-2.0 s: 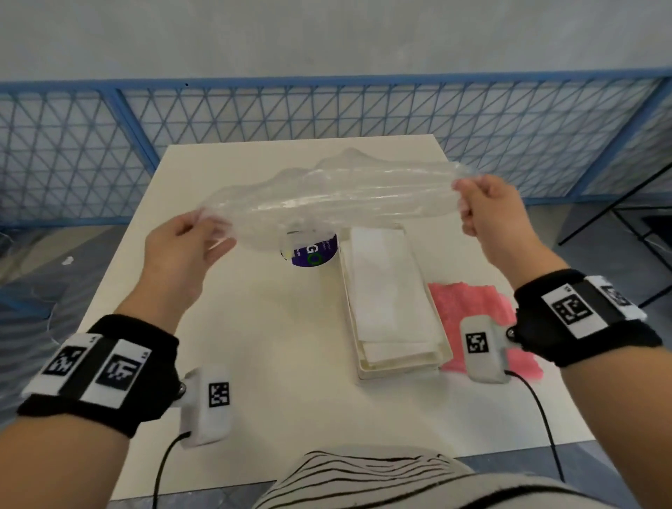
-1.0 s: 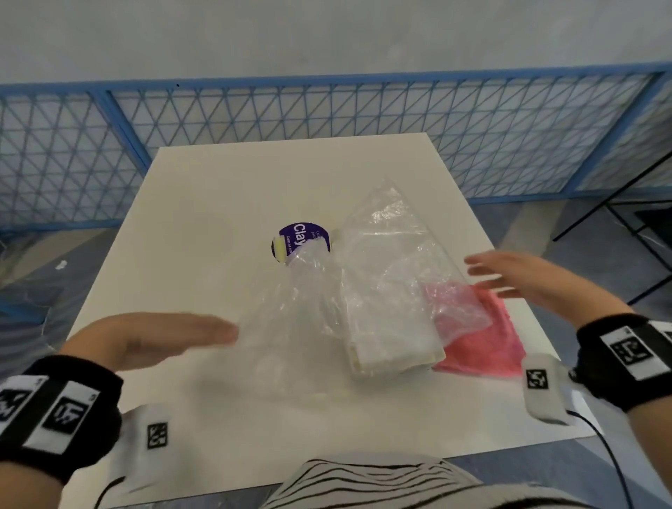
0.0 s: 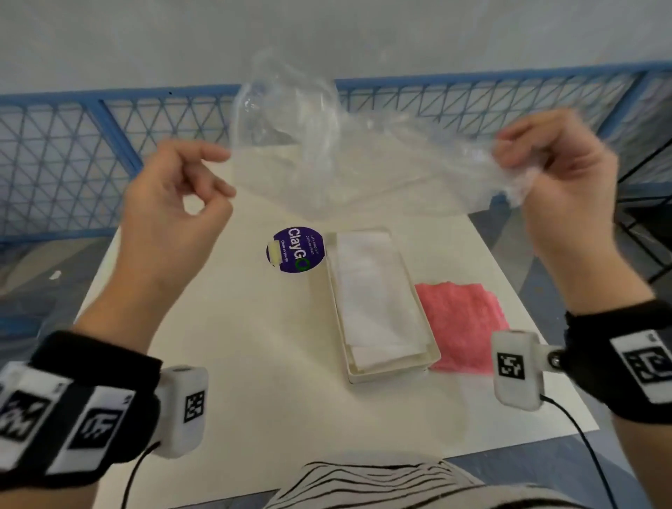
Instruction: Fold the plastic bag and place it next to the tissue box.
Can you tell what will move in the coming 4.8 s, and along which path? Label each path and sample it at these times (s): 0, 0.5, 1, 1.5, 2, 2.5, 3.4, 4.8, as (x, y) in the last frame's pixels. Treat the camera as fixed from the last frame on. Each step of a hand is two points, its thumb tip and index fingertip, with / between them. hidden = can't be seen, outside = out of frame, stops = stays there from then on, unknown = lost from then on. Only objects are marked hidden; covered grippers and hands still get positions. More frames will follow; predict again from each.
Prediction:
clear plastic bag: (368, 152) (372, 236) (363, 220) (363, 209) (357, 213) (339, 219) (338, 278) (319, 211)
left hand: (220, 194)/(226, 152) (329, 255)/(289, 242) (252, 225)/(255, 234) (219, 204)/(225, 210) (210, 207)/(231, 236) (202, 239)/(205, 247) (211, 309)/(201, 319) (180, 244)/(176, 252)
right hand: (490, 172)/(497, 162) (408, 288)/(424, 285) (498, 209)/(510, 221) (526, 192)/(537, 202) (524, 198)/(543, 188) (530, 201)/(533, 195) (476, 318)/(476, 317) (471, 205)/(472, 202)

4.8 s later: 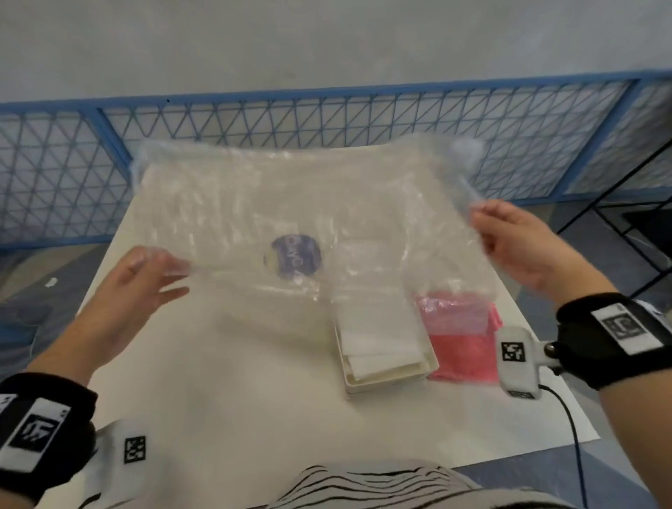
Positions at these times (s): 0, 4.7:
clear plastic bag: (315, 220) (325, 337)
left hand: (175, 255)/(171, 262) (141, 410)/(167, 355)
right hand: (467, 214)/(468, 211) (441, 296)/(424, 292)

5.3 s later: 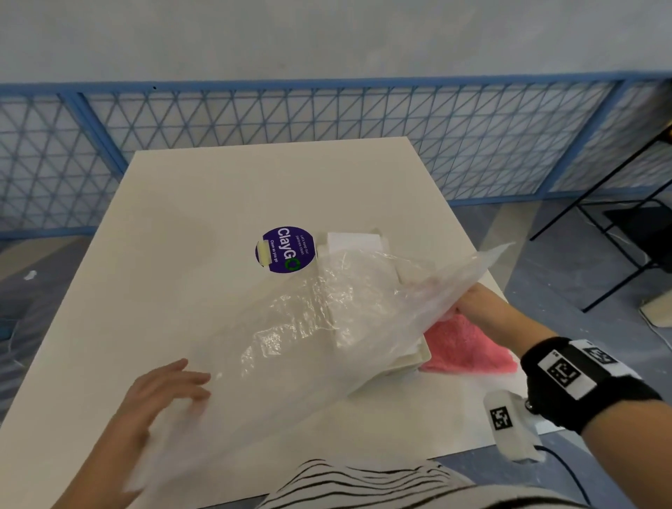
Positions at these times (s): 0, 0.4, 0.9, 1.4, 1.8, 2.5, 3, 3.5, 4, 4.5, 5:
clear plastic bag: (315, 341) (311, 274) (312, 301) (308, 304) (291, 295) (385, 281) (367, 264) (367, 291) (378, 287) (411, 186) (415, 227)
left hand: (201, 394)/(215, 383) (162, 322)/(182, 340) (185, 357)/(178, 371) (182, 331)/(193, 320) (245, 294)/(231, 270) (316, 308)/(321, 302) (332, 267)/(328, 279) (339, 290)/(331, 260) (344, 291)/(334, 302) (369, 251)/(366, 227) (342, 325)/(346, 300)
right hand: (440, 303)/(424, 304) (453, 262)/(443, 288) (417, 254)/(443, 232) (297, 381)/(289, 299) (311, 317)/(270, 294) (408, 315)/(398, 338) (403, 279)/(420, 257) (380, 280)/(378, 250) (420, 283)/(443, 251) (451, 224)/(456, 191) (452, 250)/(439, 235)

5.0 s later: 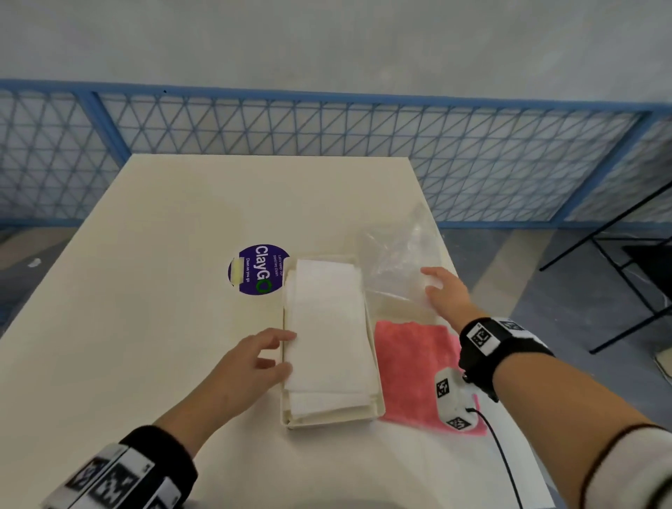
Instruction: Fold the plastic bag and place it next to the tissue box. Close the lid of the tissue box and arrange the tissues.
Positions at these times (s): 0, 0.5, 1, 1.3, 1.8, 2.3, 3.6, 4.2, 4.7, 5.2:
clear plastic bag: (399, 257) (397, 258) (362, 278) stops
white tissue box with tissues: (330, 338) (330, 337) (277, 345) (245, 349) (238, 374) (232, 270) (248, 346) stops
glossy white tissue box lid: hidden hidden hidden hidden hidden (238, 387) (215, 443) (247, 295) (270, 318) (267, 319)
left hand: (293, 365)/(300, 337) (292, 377)/(296, 338) (219, 344)/(233, 319) (158, 362)/(137, 364) (134, 382)/(157, 383) (151, 300)/(160, 304) (47, 453)/(126, 393) (142, 314)/(158, 305) (178, 333)/(186, 329) (175, 333)/(179, 318)
right hand: (434, 287)/(422, 268) (379, 309)/(380, 281) (349, 296)/(351, 282) (334, 319)/(336, 311) (334, 381)/(333, 380) (301, 427)/(300, 409) (306, 407)/(302, 407) (356, 249)/(345, 248) (352, 295)/(361, 274) (352, 300)/(361, 274)

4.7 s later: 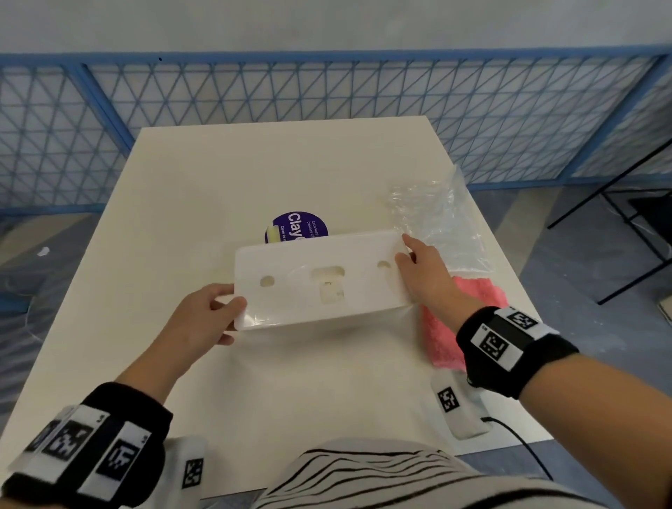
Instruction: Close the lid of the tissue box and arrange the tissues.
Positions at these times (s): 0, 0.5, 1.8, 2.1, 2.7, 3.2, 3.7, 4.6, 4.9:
white tissue box with tissues: (326, 294) (326, 294) (326, 294) (326, 294) (326, 294) (325, 305) (330, 304) (318, 312) (318, 310)
glossy white tissue box lid: (323, 279) (321, 280) (321, 296) (318, 296) (320, 297) (324, 297) (327, 297) (318, 302) (318, 302)
left hand: (241, 297)/(246, 293) (238, 297)/(237, 284) (254, 294)/(241, 271) (315, 335)/(280, 255) (309, 346)/(293, 258) (310, 347)/(293, 257) (310, 347)/(297, 258) (272, 303)/(272, 313) (274, 306)/(274, 312)
right hand: (399, 253)/(403, 233) (401, 257)/(405, 232) (392, 279)/(392, 245) (347, 295)/(363, 252) (340, 299)/(359, 251) (402, 322)/(404, 310) (395, 260)/(390, 272) (356, 308)/(357, 305) (357, 306)/(361, 300)

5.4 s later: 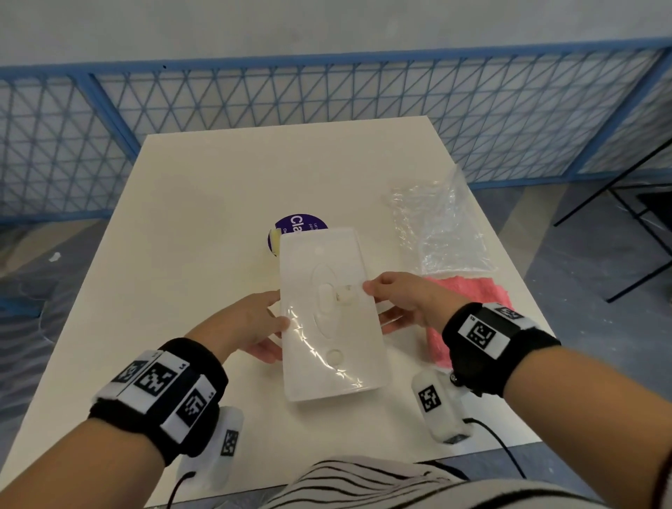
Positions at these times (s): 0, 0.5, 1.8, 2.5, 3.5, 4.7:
white tissue box with tissues: (330, 317) (322, 339) (320, 341) (321, 341) (336, 280) (327, 319)
glossy white tissue box lid: (329, 310) (320, 333) (319, 335) (319, 333) (334, 317) hidden
left hand: (284, 321)/(294, 297) (291, 348)/(265, 369) (285, 383)/(301, 277) (306, 366)/(275, 273) (227, 281)/(232, 286) (262, 313)/(257, 310)
right hand: (362, 286)/(364, 295) (370, 284)/(368, 288) (376, 285)/(375, 301) (410, 344)/(399, 323) (435, 245)/(403, 266) (354, 296)/(344, 291)

